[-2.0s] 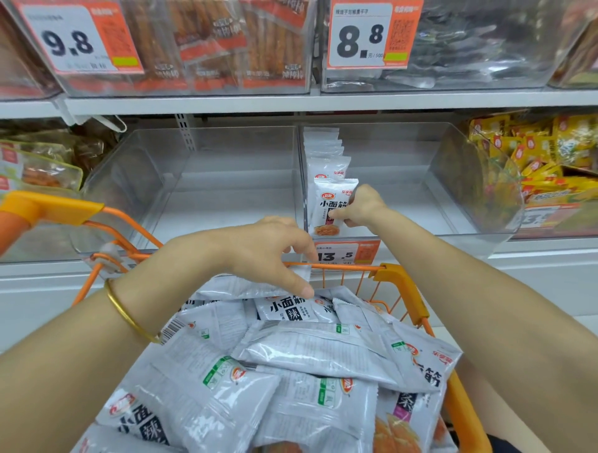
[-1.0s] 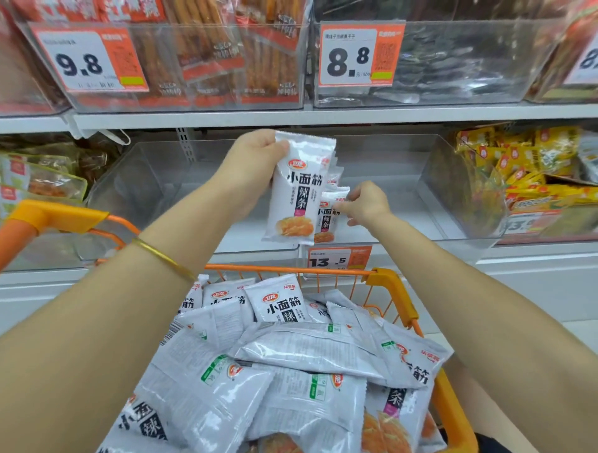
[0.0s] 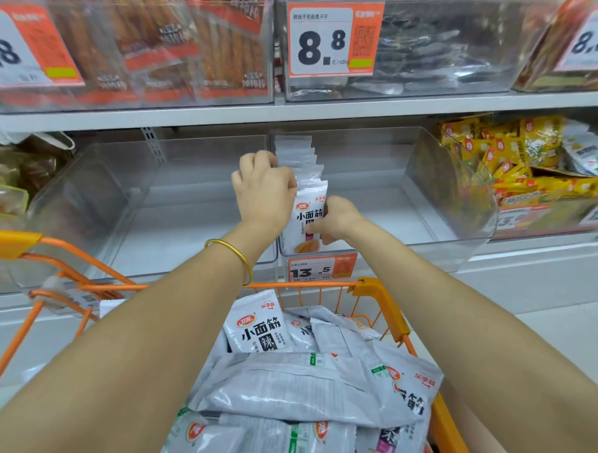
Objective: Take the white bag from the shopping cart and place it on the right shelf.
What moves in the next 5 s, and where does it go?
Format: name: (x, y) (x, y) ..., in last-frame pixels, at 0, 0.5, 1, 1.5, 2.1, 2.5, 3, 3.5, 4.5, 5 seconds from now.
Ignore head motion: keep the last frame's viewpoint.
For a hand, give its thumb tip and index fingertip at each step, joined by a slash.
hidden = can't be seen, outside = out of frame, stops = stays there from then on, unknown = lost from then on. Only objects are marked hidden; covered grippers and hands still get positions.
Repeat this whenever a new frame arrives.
white snack bag: (306, 218) (301, 221) (305, 246) (305, 246) (305, 246) hidden hidden hidden hidden hidden
white snack bag: (327, 317) (327, 317) (327, 317) (331, 276) (288, 230) (309, 191) (304, 221) (302, 227) (304, 238) (304, 238)
white snack bag: (360, 360) (360, 360) (360, 360) (360, 360) (360, 360) (360, 360) (360, 360) (360, 360) (377, 301) (349, 271)
white snack bag: (288, 388) (288, 388) (288, 388) (288, 388) (288, 388) (288, 388) (288, 388) (288, 388) (288, 349) (282, 382)
left hand: (288, 183)/(290, 184) (278, 192)/(281, 176) (279, 225)/(281, 223) (317, 265)/(302, 224) (271, 175)/(291, 185) (304, 140)/(309, 145) (285, 196)/(282, 190) (281, 204)/(278, 187) (333, 296)/(351, 237) (350, 293)/(361, 246)
right hand: (305, 230)/(309, 224) (307, 231)/(319, 228) (302, 310)/(314, 297) (337, 223)/(343, 235) (299, 258)/(299, 250) (312, 203)/(312, 195) (308, 237)/(313, 228) (322, 221)/(338, 202) (341, 251)/(348, 259) (336, 226)/(340, 238)

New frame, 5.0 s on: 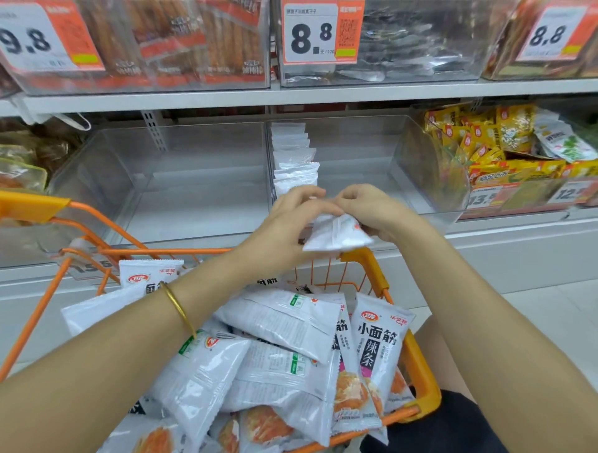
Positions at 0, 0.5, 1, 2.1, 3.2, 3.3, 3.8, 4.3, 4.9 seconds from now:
white snack bag: (336, 234) (305, 193) (318, 162) (302, 208) stops
white snack bag: (280, 320) (280, 320) (280, 320) (280, 320) (314, 231) (300, 223) (332, 190) (348, 152) (318, 147)
left hand: (336, 250)/(345, 210) (307, 163)/(304, 159) (306, 133)/(309, 128) (282, 208)/(285, 199) (294, 267)/(297, 245) (296, 249)/(299, 235) (337, 207)/(334, 204) (305, 155)/(300, 140) (301, 158)/(298, 142)
right hand: (326, 198)/(329, 209) (311, 199)/(312, 194) (321, 179)/(322, 166) (288, 262)/(307, 264) (327, 207)/(321, 218) (344, 174)/(321, 208) (340, 170)/(337, 189) (345, 153)/(354, 152) (324, 149)/(333, 141)

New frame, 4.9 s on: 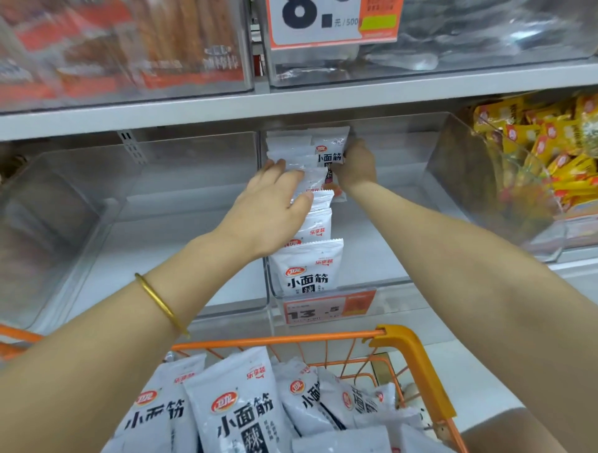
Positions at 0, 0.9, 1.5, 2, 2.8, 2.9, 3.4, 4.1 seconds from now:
white snack bag: (329, 162) (331, 132) stops
white snack bag: (416, 441) outside outside (392, 289) (335, 173) (333, 173) (334, 173) (344, 148)
white snack bag: (341, 443) (341, 443) (341, 443) (341, 443) (341, 443) (341, 443) (341, 443) outside
left hand: (307, 188)/(302, 162) (355, 324)/(370, 313) (406, 375)/(401, 346) (402, 278)/(398, 266) (327, 203)/(311, 180) (324, 205)/(310, 179) (319, 200)/(309, 179) (330, 302)/(338, 281)
right hand: (337, 161)/(349, 149) outside (430, 439)/(412, 395) (417, 248)/(419, 259) (332, 177)/(340, 169) (331, 175)/(342, 166) (333, 185)/(356, 166) (369, 443)/(381, 400)

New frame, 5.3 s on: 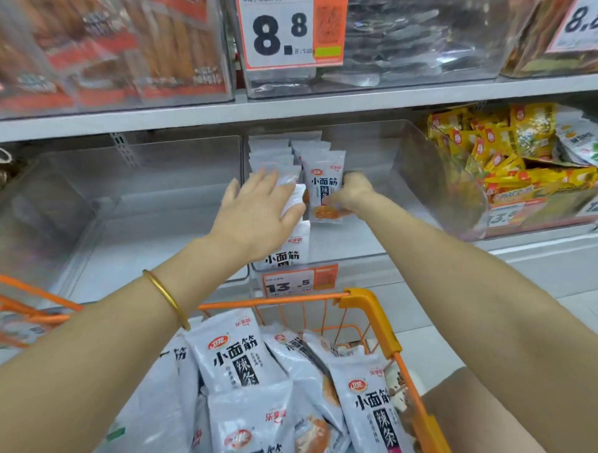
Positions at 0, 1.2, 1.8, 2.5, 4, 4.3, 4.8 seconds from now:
white snack bag: (325, 186) (309, 193) (309, 193) (309, 193) hidden hidden hidden
white snack bag: (322, 346) (322, 346) (328, 326) (319, 245) (315, 192) stops
white snack bag: (376, 411) (376, 411) (376, 411) (376, 411) (376, 411) (376, 411) (383, 435)
left hand: (298, 200)/(293, 177) (270, 253)/(275, 243) (311, 326)/(295, 302) (318, 235)/(321, 216) (302, 228)/(297, 194) (294, 261)/(302, 245) (310, 286)/(316, 277)
right hand: (321, 202)/(327, 191) (297, 314)/(304, 309) (326, 289)/(334, 297) (323, 259)/(317, 252) (334, 217)/(337, 213) (349, 358)/(336, 341) (347, 341)/(346, 347)

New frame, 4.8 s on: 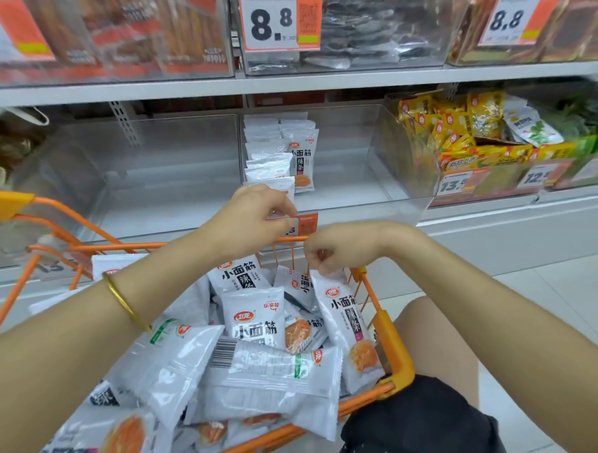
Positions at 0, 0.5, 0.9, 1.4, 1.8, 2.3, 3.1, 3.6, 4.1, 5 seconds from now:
white snack bag: (348, 327) (326, 217) (329, 144) (303, 165) (302, 164) (298, 160) (298, 160) hidden hidden hidden
white snack bag: (297, 288) (297, 288) (297, 288) (297, 288) (297, 288) (297, 288) (312, 235) (317, 183) (310, 172) (299, 167)
left hand: (294, 217)/(299, 213) (323, 200)/(324, 194) (281, 158)/(274, 148) (282, 172)/(275, 154) (282, 171)/(273, 147) (263, 189)/(265, 176) (297, 199)/(286, 223) (290, 151)/(289, 156) (287, 180)/(279, 157) (282, 179)/(274, 157)
right hand: (323, 266)/(322, 267) (327, 155)/(328, 167) (325, 159)/(326, 153) (306, 176)/(315, 163) (304, 175)/(320, 164) (299, 238)/(294, 235) (285, 238)/(301, 210) (310, 197)/(305, 186) (308, 186)/(313, 175) (320, 166)/(330, 150)

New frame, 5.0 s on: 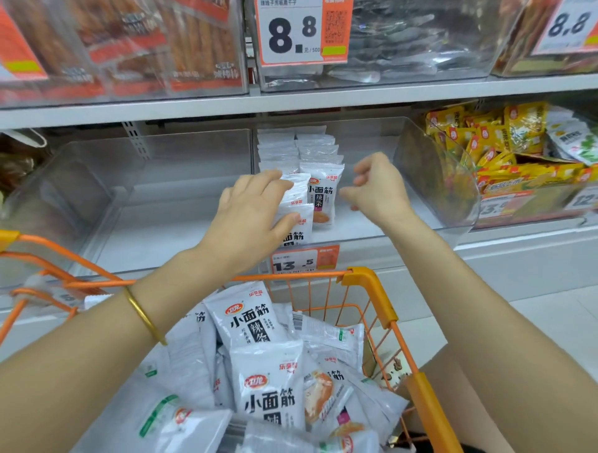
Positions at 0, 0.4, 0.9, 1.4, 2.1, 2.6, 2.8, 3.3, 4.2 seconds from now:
white snack bag: (269, 392) (272, 385) (302, 283) (357, 200) (322, 201) stops
white snack bag: (249, 319) (249, 319) (249, 319) (249, 319) (249, 319) (249, 319) (249, 319) (286, 344) (331, 209)
left hand: (300, 210)/(291, 183) (275, 245)/(281, 236) (302, 252)/(304, 241) (311, 196)/(300, 180) (299, 221)/(292, 189) (281, 222)/(277, 192) (260, 230)/(257, 211) (276, 231)/(272, 212) (304, 218)/(295, 184)
right hand: (342, 190)/(354, 173) (269, 357)/(287, 343) (317, 233)/(329, 232) (352, 213)/(354, 205) (324, 206)/(334, 191) (344, 188)/(350, 180) (253, 300)/(287, 310) (277, 338)/(286, 323) (325, 222)/(334, 207)

